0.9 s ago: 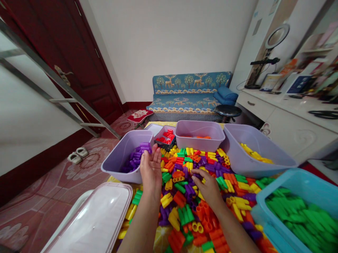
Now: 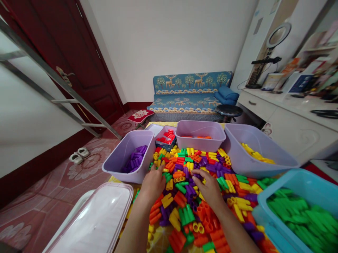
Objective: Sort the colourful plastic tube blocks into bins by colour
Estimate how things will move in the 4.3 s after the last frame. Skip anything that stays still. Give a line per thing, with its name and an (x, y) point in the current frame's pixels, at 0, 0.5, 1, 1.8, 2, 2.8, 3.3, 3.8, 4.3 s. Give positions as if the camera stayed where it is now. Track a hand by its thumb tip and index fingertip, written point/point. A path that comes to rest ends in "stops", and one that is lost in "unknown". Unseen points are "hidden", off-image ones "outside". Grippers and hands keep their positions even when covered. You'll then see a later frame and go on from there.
green tube block: hidden (183, 171) (194, 170) (223, 164) (293, 183) hidden hidden hidden hidden
yellow tube block: hidden hidden hidden hidden hidden (187, 171) (187, 174) (198, 165) hidden
left hand: (161, 177)/(165, 166) (180, 178)/(187, 163) (187, 175)/(194, 164) (190, 173)/(194, 171) (190, 174)/(194, 172) (181, 176)/(189, 162) (183, 176)/(189, 165) (186, 173)/(189, 165) (187, 173)/(190, 168)
right hand: (194, 176)/(191, 173) (194, 176)/(192, 170) (195, 174)/(195, 168) (223, 169)/(225, 165) (287, 186)/(270, 165) (194, 175)/(187, 163) (192, 176)/(185, 167) (198, 167)/(196, 162) (217, 158)/(218, 152)

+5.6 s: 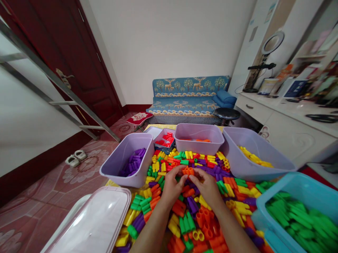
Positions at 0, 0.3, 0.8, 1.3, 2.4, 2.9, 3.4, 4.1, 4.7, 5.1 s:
orange tube block: (188, 171) (194, 168) (186, 138) hidden hidden hidden hidden hidden hidden hidden
yellow tube block: hidden hidden (203, 184) (202, 182) (189, 172) (239, 150) hidden hidden hidden hidden
purple tube block: hidden hidden hidden hidden hidden hidden hidden (193, 176) (152, 153) hidden
left hand: (187, 175)/(187, 167) (187, 178)/(189, 167) (186, 175)/(190, 172) (188, 180)/(193, 172) (187, 173)/(189, 182) (190, 175)/(194, 180) (191, 178)/(193, 174) (194, 181)/(194, 169) (154, 157)/(152, 151) (149, 154)/(158, 147)
right hand: (191, 175)/(190, 171) (197, 166)/(197, 166) (204, 176)/(202, 171) (205, 186)/(198, 174) (191, 178)/(189, 173) (228, 157)/(226, 154) (201, 178)/(192, 163) (195, 179)/(195, 174) (197, 176)/(197, 173) (197, 176)/(198, 169)

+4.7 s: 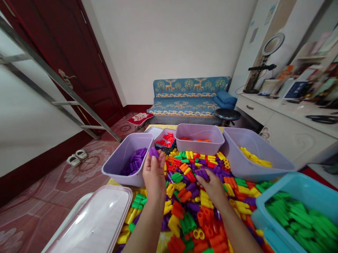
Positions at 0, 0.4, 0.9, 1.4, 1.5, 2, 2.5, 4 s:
purple tube block: (202, 174) (202, 173) (192, 176) (140, 149) (140, 152) hidden hidden hidden
pile of mixed colourful tube blocks: (194, 200) (194, 200) (194, 200) (194, 200) (194, 200) (194, 200) (194, 210) (196, 200)
left hand: (155, 157)/(153, 151) (150, 154)/(159, 147) (192, 177)/(192, 173) (140, 154)/(140, 148) (139, 154)/(143, 148) (186, 215)/(186, 191) outside/(181, 244) (146, 221)/(153, 209)
right hand: (197, 175)/(198, 172) (198, 176)/(199, 169) (192, 181)/(192, 174) (193, 180)/(192, 176) (193, 180)/(192, 176) (202, 193)/(200, 182) outside outside/(131, 243)

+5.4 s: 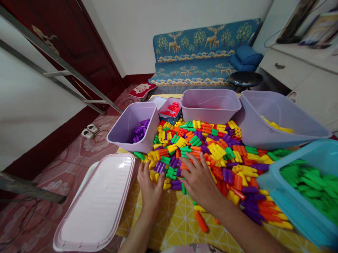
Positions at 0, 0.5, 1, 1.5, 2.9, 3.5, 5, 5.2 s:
pile of mixed colourful tube blocks: (203, 160) (207, 157) (210, 159) (210, 159) (202, 163) stops
yellow tube block: hidden hidden hidden (204, 150) (242, 120) hidden hidden hidden
left hand: (162, 172)/(152, 162) (187, 168)/(185, 156) (203, 169)/(202, 149) (201, 178)/(197, 156) (194, 147)/(196, 143) (195, 147)/(197, 144) (190, 145)/(190, 139) (192, 146)/(191, 139)
right hand: (180, 178)/(182, 176) (193, 170)/(187, 167) (226, 222)/(239, 197) (201, 178)/(196, 160) (248, 123)/(251, 117) (209, 148)/(214, 137) (197, 147)/(197, 143) (196, 148)/(196, 143)

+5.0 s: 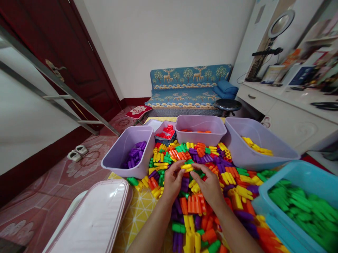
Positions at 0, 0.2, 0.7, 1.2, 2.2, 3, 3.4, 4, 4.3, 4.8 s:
orange tube block: hidden hidden hidden hidden (207, 171) (206, 165) (200, 170) (202, 160) (203, 122) hidden
left hand: (185, 168)/(184, 162) (187, 170)/(185, 163) (182, 164)/(186, 152) (181, 166)/(180, 152) (178, 168)/(182, 158) (181, 166)/(183, 156) (190, 177)/(191, 168) (186, 170)/(186, 166) (187, 171)/(186, 167) (187, 173)/(185, 164)
right hand: (192, 171)/(191, 166) (191, 171)/(190, 167) (194, 169)/(193, 170) (196, 170)/(195, 169) (198, 169)/(196, 167) (207, 167)/(206, 161) (203, 169)/(202, 165) (204, 158)/(203, 153) (206, 150)/(205, 145) (193, 167)/(193, 155)

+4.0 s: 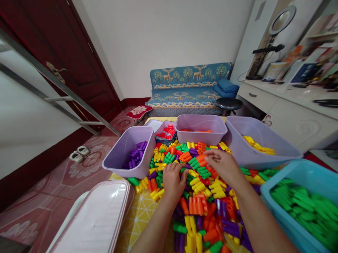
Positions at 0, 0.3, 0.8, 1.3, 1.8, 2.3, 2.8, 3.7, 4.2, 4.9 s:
orange tube block: (202, 160) (203, 122) hidden hidden hidden hidden hidden hidden hidden hidden
purple tube block: hidden hidden hidden (193, 164) (199, 166) (173, 159) (132, 151) hidden hidden hidden
yellow tube block: hidden hidden hidden hidden hidden hidden hidden (189, 167) (211, 160) hidden
left hand: (187, 170)/(186, 166) (187, 171)/(187, 168) (188, 173)/(186, 164) (189, 175)/(187, 160) (190, 173)/(188, 161) (177, 161)/(173, 154) (170, 161)/(170, 152) (190, 169)/(184, 157) (190, 171)/(192, 168) (193, 180)/(194, 167)
right hand: (205, 158)/(203, 153) (206, 150)/(206, 144) (194, 167)/(194, 155) (193, 171)/(190, 156) (198, 169)/(198, 155) (199, 177)/(200, 159) (203, 177)/(200, 168) (199, 175)/(199, 163) (215, 162)/(215, 158) (207, 171)/(208, 163)

